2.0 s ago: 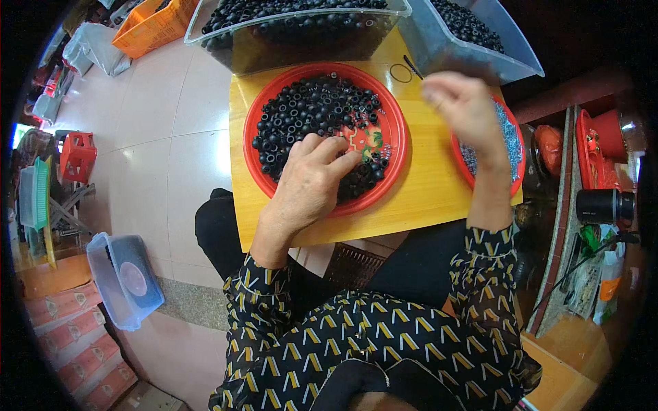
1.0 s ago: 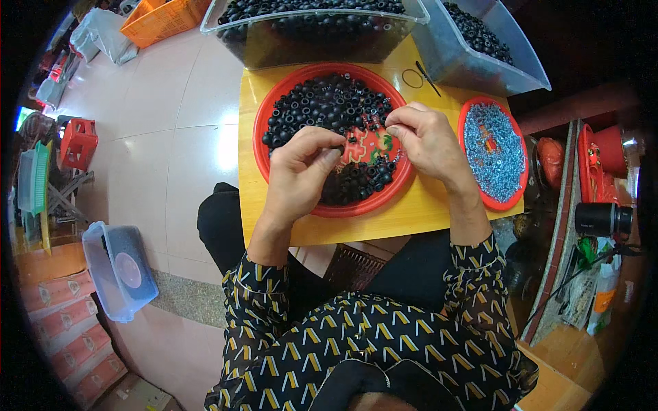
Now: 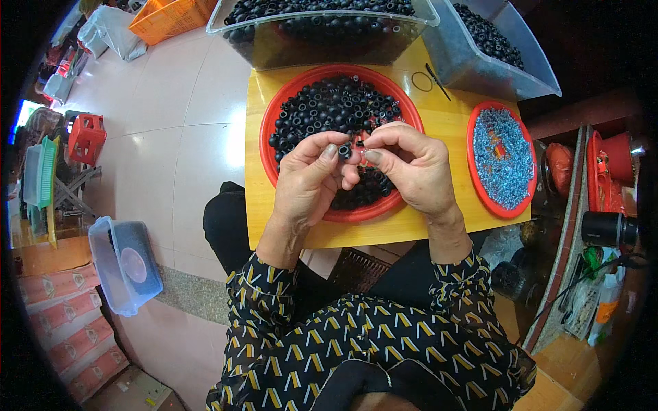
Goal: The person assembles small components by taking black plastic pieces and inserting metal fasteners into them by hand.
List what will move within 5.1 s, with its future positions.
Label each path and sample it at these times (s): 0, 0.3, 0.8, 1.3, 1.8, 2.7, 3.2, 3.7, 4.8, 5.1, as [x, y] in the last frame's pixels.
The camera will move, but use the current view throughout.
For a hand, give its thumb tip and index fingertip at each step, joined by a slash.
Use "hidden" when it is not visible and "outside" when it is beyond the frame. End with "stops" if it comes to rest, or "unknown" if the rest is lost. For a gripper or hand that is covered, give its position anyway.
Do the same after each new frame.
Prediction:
black plastic cap: [344, 151] [348, 157] [329, 142] [330, 140] [347, 155] [353, 164] [359, 167] [358, 171] [358, 172] [360, 177]
small black plastic insert: hidden hidden hidden hidden [367, 151] [358, 163] hidden hidden hidden hidden
left hand: [333, 148]/[346, 139] [337, 148]/[350, 143] [318, 140]/[329, 128] [320, 141]/[327, 129] [342, 156]/[346, 143] [353, 169]/[356, 157] [359, 173]/[359, 158] [360, 173]/[359, 161] [357, 178]/[358, 162] [363, 181]/[365, 167]
right hand: [369, 158]/[368, 148] [361, 162]/[360, 157] [396, 137]/[396, 128] [373, 150]/[369, 148] [374, 146]/[370, 145] [366, 154]/[362, 158] [377, 156]/[359, 163] [376, 159]/[357, 165] [371, 166]/[353, 167] [373, 168]/[360, 173]

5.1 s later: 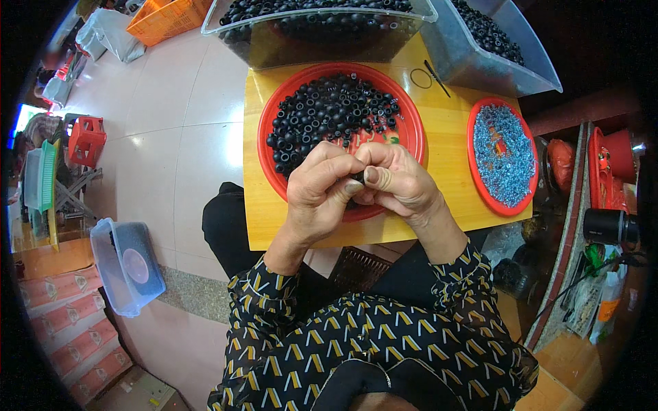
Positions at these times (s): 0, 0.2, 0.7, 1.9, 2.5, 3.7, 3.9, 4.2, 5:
black plastic cap: hidden hidden hidden hidden hidden [344, 163] [343, 165] [343, 165] [317, 141]
left hand: [361, 181]/[362, 167] [356, 174]/[357, 157] [307, 138]/[309, 125] [336, 166]/[345, 154] [335, 167]/[344, 159] [348, 175]/[346, 154] [349, 174]/[345, 154] [347, 171]/[342, 157] [312, 143]/[315, 129]
right hand: [370, 168]/[358, 173] [367, 163]/[357, 168] [503, 42]/[485, 39] [398, 127]/[395, 119] [387, 129]/[384, 124] [364, 156]/[363, 152] [359, 166]/[361, 160] [357, 172]/[354, 158] [386, 162]/[379, 157]

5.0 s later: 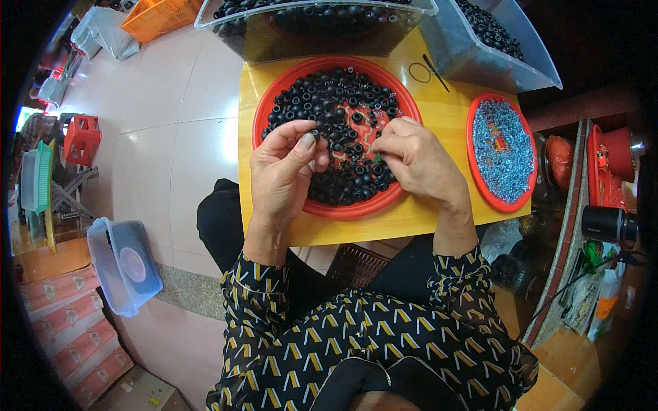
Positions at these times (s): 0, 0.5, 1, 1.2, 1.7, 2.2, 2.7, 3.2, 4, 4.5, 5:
black plastic cap: [315, 135] [320, 137] [339, 153] [345, 157] [347, 159] [353, 168] [357, 182] [370, 150] hidden hidden hidden
left hand: [309, 137]/[312, 122] [318, 141]/[319, 123] [338, 159]/[340, 142] [342, 163]/[343, 144] [345, 164]/[347, 147] [350, 170]/[350, 157] [364, 189]/[362, 173] [353, 164]/[354, 144] [339, 155]/[350, 139] [338, 155]/[352, 138] [333, 148]/[338, 134]
right hand: [385, 157]/[378, 152] [369, 163]/[361, 154] [372, 146]/[363, 137] [366, 152]/[359, 142] [361, 153]/[358, 148] [364, 166]/[352, 160] [369, 179]/[359, 175] [382, 150]/[371, 147] [374, 121]/[371, 114] [369, 139]/[368, 131] [353, 125]/[354, 122]

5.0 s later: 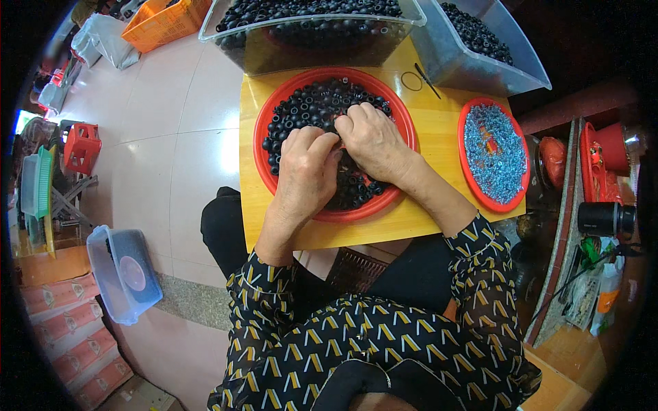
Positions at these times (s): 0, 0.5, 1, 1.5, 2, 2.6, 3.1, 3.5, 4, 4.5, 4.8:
black plastic cap: hidden [341, 151] [337, 156] [345, 161] [351, 176] [306, 141] [329, 149] [344, 159] stops
left hand: [332, 155]/[336, 141] [343, 157]/[341, 142] [339, 165]/[336, 145] [345, 171]/[340, 152] [350, 184]/[351, 167] [298, 146]/[300, 132] [325, 158]/[324, 140] [343, 168]/[342, 148] [343, 169]/[343, 150] [347, 169]/[346, 153] [347, 170]/[347, 155]
right hand: [351, 133]/[352, 130] [349, 144]/[347, 142] [358, 153]/[357, 146] [360, 160]/[356, 153] [361, 171]/[363, 169] [389, 139]/[384, 128] [365, 152]/[366, 143] [367, 151]/[363, 145] [371, 152]/[366, 149] unknown

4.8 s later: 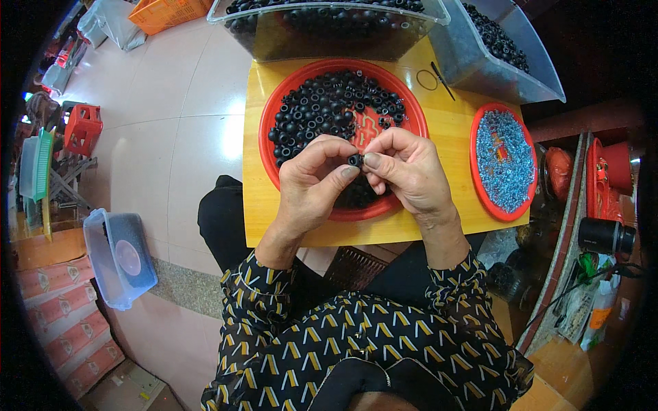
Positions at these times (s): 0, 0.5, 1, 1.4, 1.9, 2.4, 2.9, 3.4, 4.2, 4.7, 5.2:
black plastic cap: [355, 160] [361, 179] [363, 169] hidden hidden hidden hidden hidden hidden hidden hidden
black plastic cap: hidden hidden hidden hidden hidden [349, 145] [348, 152] [360, 165] [346, 151] stops
small metal nut: hidden hidden hidden hidden hidden hidden [366, 150] [365, 164] hidden hidden hidden
left hand: [355, 168]/[357, 152] [360, 186]/[362, 172] [360, 178]/[363, 160] [356, 161]/[378, 152] [347, 166]/[363, 160] [346, 153]/[354, 136] [338, 151]/[345, 137] [355, 169]/[355, 157] [339, 148]/[342, 143] [334, 147]/[342, 136] [338, 154]/[342, 134]
right hand: [370, 156]/[368, 153] [373, 176]/[362, 177] [374, 167]/[365, 175] [543, 42]/[521, 35] [406, 157]/[406, 153] [402, 142]/[397, 134] [375, 155]/[368, 147] [367, 169]/[362, 157] [386, 154]/[383, 139] [376, 167]/[371, 161] [379, 148]/[373, 144]

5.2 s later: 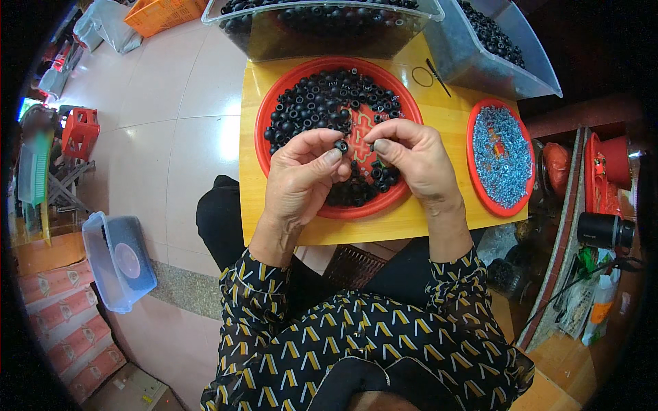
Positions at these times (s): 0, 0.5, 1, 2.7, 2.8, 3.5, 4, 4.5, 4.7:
black plastic cap: [341, 147] [349, 156] [357, 170] hidden hidden hidden hidden hidden hidden
black plastic cap: hidden hidden hidden hidden hidden [323, 135] [339, 146] [351, 152] [345, 148]
left hand: [334, 152]/[337, 131] [347, 163]/[347, 144] [359, 177]/[358, 162] [362, 175]/[369, 164] [361, 175]/[369, 163] [327, 139]/[322, 127] [337, 151]/[339, 133] [348, 159]/[350, 140] [340, 153]/[342, 135]
right hand: [375, 145]/[369, 141] [374, 154]/[369, 145] [370, 169]/[362, 158] [392, 161]/[385, 157] [390, 162]/[383, 157] [375, 148]/[368, 139] [369, 145]/[371, 140] [364, 155]/[367, 147] [374, 146]/[368, 137]

